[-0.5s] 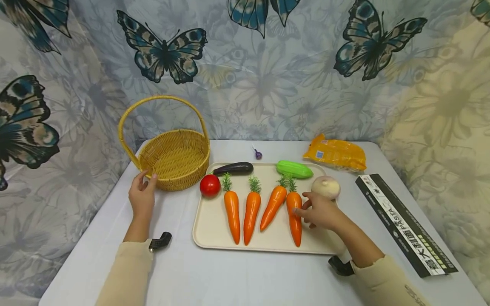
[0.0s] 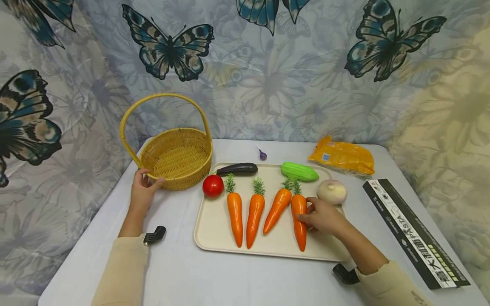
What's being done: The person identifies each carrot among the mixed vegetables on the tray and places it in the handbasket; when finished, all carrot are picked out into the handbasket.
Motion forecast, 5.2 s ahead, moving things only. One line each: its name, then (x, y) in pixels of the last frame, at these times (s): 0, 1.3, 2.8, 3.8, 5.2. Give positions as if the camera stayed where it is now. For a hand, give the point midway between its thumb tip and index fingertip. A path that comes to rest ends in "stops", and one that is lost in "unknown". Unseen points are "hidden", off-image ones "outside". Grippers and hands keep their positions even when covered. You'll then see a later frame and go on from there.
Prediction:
orange carrot with green top: (299, 218) (238, 165) (177, 143) (182, 160) (182, 160)
right hand: (309, 210) (244, 158) (182, 138) (199, 140) (296, 193)

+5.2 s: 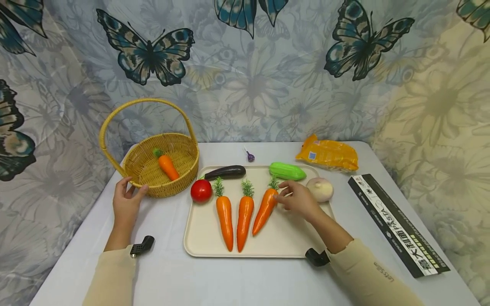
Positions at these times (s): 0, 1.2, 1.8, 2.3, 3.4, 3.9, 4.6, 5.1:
orange carrot with green top: (265, 208) (264, 200) (247, 186) (216, 172) (173, 148) (176, 152) (178, 160) (178, 160)
right hand: (283, 193) (270, 186) (250, 174) (219, 160) (177, 139) (180, 145) (184, 146) (198, 150)

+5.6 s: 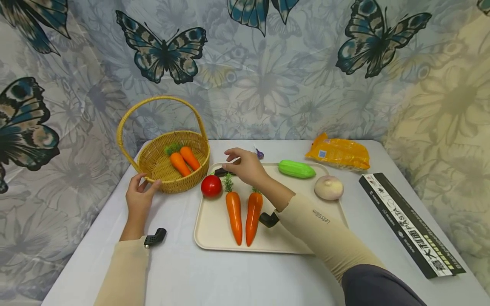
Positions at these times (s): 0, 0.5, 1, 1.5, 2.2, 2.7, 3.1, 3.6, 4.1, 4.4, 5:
orange carrot with green top: (253, 214) (253, 214) (253, 214) (252, 213) (254, 207) (234, 188) (215, 177) (192, 159) (174, 152) (169, 154) (167, 163)
right hand: (230, 160) (251, 178) (262, 194) (264, 204) (260, 199) (240, 182) (220, 173) (196, 156) (177, 148) (174, 150) (175, 157)

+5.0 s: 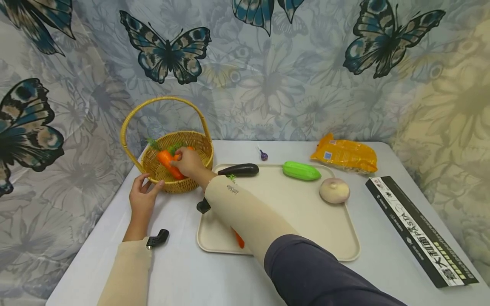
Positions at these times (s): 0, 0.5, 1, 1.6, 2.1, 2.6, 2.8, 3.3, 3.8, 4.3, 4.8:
orange carrot with green top: (240, 240) (240, 240) (240, 240) (240, 240) (240, 240) (240, 240) (229, 222) (235, 219) (220, 197) (207, 177) (195, 154)
right hand: (178, 158) (180, 156) (190, 160) (215, 177) (234, 193) (244, 207) (244, 211) (248, 207) (236, 188) (218, 168) (208, 146)

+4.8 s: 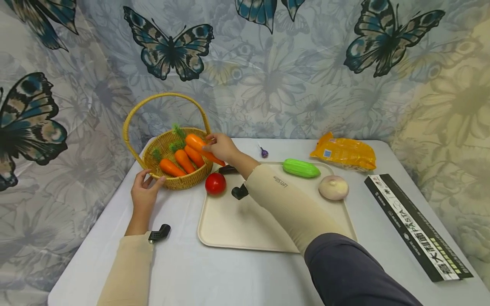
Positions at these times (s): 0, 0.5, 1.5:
orange carrot with green top: (202, 148) (195, 133) (190, 147)
right hand: (209, 143) (203, 130) (198, 146)

